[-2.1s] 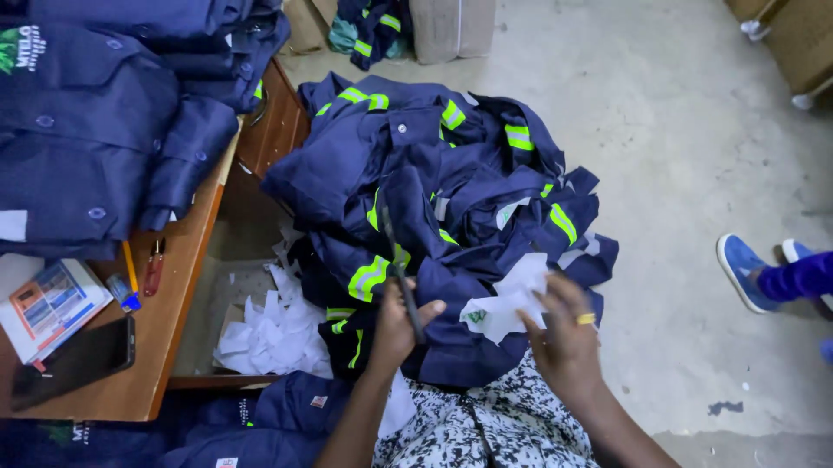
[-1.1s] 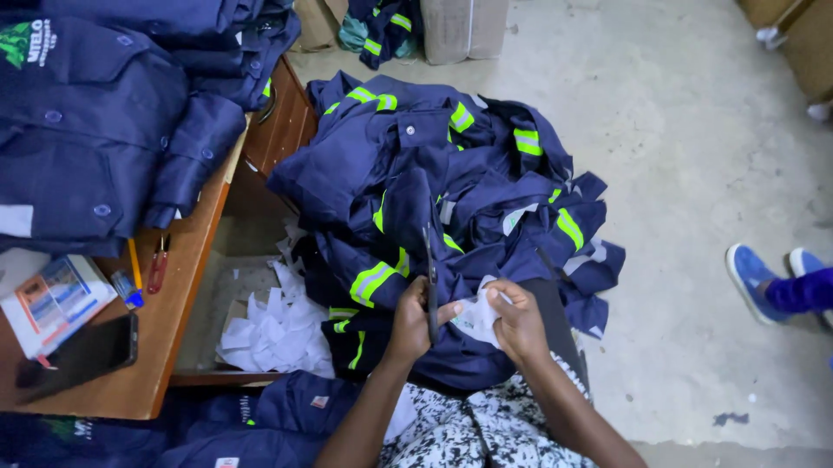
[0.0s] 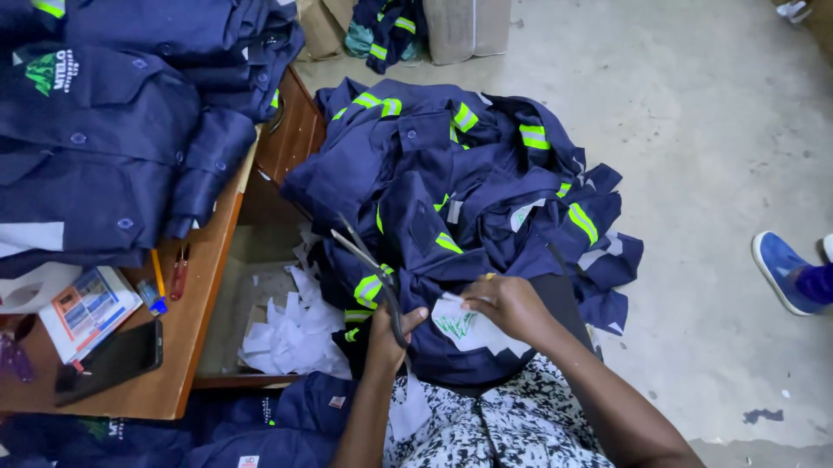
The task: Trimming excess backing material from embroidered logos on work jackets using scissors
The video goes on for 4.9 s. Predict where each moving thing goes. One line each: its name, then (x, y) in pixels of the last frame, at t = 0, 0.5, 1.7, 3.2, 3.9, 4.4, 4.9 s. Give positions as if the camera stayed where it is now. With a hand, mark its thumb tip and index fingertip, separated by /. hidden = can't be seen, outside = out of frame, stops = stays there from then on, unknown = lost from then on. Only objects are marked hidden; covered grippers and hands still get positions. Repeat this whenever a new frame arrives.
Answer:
black-handled scissors: (381, 276) (363, 262) (453, 206) (440, 380) (450, 334) (438, 337) (409, 365)
navy work jacket with reflective stripes: (445, 292) (438, 288) (446, 265) (439, 272) (422, 275) (424, 275) (422, 286)
white backing material scraps: (484, 330) (481, 311) (460, 299) (490, 289) (472, 307) (483, 321) (479, 336)
left hand: (428, 316)/(410, 290) (414, 300)/(397, 273) (466, 239)/(457, 247) (428, 432)/(420, 440) (456, 380)/(443, 376) (422, 384)/(421, 382) (375, 394)/(371, 391)
right hand: (463, 306)/(462, 301) (492, 304)/(484, 278) (476, 346)/(479, 343) (486, 274)/(499, 299) (475, 295)/(469, 308) (491, 308)/(492, 311) (467, 317)/(471, 320)

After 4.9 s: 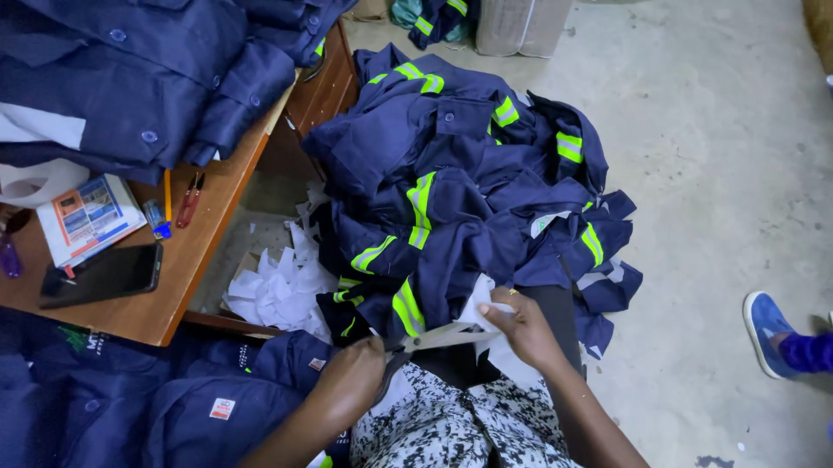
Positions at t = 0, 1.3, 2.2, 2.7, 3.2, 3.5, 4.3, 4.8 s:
black-handled scissors: (414, 344) (415, 309) (440, 359) (449, 357) (471, 347) (476, 345) (421, 269) (458, 292)
navy work jacket with reflective stripes: (445, 270) (447, 266) (465, 268) (468, 271) (466, 271) (462, 271) (453, 257) (458, 254)
white backing material scraps: (492, 331) (494, 354) (533, 398) (533, 396) (527, 399) (523, 398) (513, 349) (512, 339)
left hand: (376, 366)/(372, 362) (425, 344)/(419, 353) (423, 395)/(412, 397) (419, 398)/(417, 412) (451, 392)/(452, 401) (461, 388)/(468, 393) (444, 309)/(437, 304) (465, 328)/(455, 327)
right hand: (484, 310)/(487, 314) (506, 318)/(495, 301) (515, 329)/(514, 340) (515, 331)/(513, 342) (507, 338)/(506, 350) (503, 340)/(500, 349) (502, 284)/(498, 295) (518, 290)/(515, 294)

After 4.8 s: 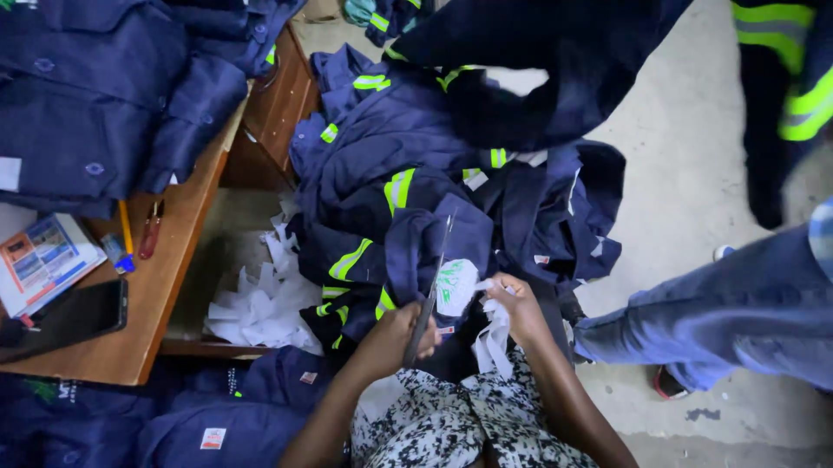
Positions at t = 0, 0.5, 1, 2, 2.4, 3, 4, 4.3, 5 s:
black-handled scissors: (429, 299) (439, 355) (442, 359) (466, 337) (454, 339) (467, 320) (462, 317) (459, 317) (435, 295)
navy work jacket with reflective stripes: (427, 260) (428, 271) (429, 266) (429, 274) (449, 266) stops
white backing material scraps: (492, 338) (495, 339) (497, 341) (490, 356) (507, 366) (512, 357) (515, 339) (498, 355) (489, 347)
left hand: (440, 335)/(431, 334) (414, 407)/(416, 423) (418, 410)/(415, 427) (463, 377)/(465, 383) (463, 367)/(462, 365) (491, 379)/(493, 356) (491, 373)/(495, 346) (488, 355)/(483, 348) (468, 343)/(475, 333)
right hand: (492, 288)/(490, 292) (487, 285)/(484, 295) (495, 292)/(493, 300) (492, 308)/(488, 316) (513, 322)/(507, 328) (554, 317)/(552, 318) (539, 303)/(536, 316) (496, 324)/(492, 335) (495, 324)/(507, 341)

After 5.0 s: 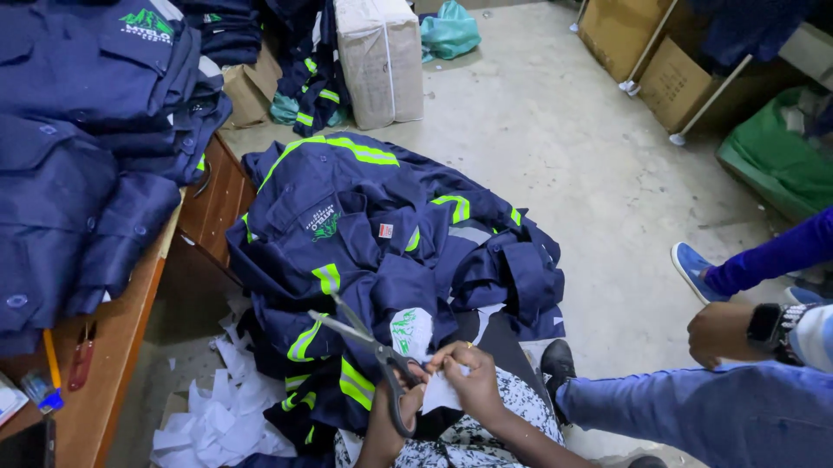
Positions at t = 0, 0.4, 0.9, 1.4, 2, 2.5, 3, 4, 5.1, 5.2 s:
black-handled scissors: (381, 351) (408, 361) (410, 371) (403, 362) (418, 372) (400, 368) (405, 358) (366, 366) (132, 394) (92, 420)
white backing material scraps: (442, 389) (450, 370) (439, 390) (455, 385) (455, 376) (453, 392) (482, 367) (414, 403) hidden hidden
left hand: (422, 391)/(427, 379) (450, 407)/(442, 386) (400, 376)/(420, 368) (446, 400)/(440, 381) (455, 407)/(441, 374) (452, 411)/(427, 377) (449, 406)/(445, 381) (412, 401)/(403, 386) (150, 443)/(123, 438) outside
right hand: (444, 364)/(458, 379) (452, 347)/(442, 330) (458, 361)/(429, 359) (439, 367)/(445, 365) (445, 357)/(438, 354) (471, 374)/(439, 389) (495, 320)/(480, 343) (407, 396)/(389, 366) (386, 410)/(382, 354) (387, 409)/(382, 354)

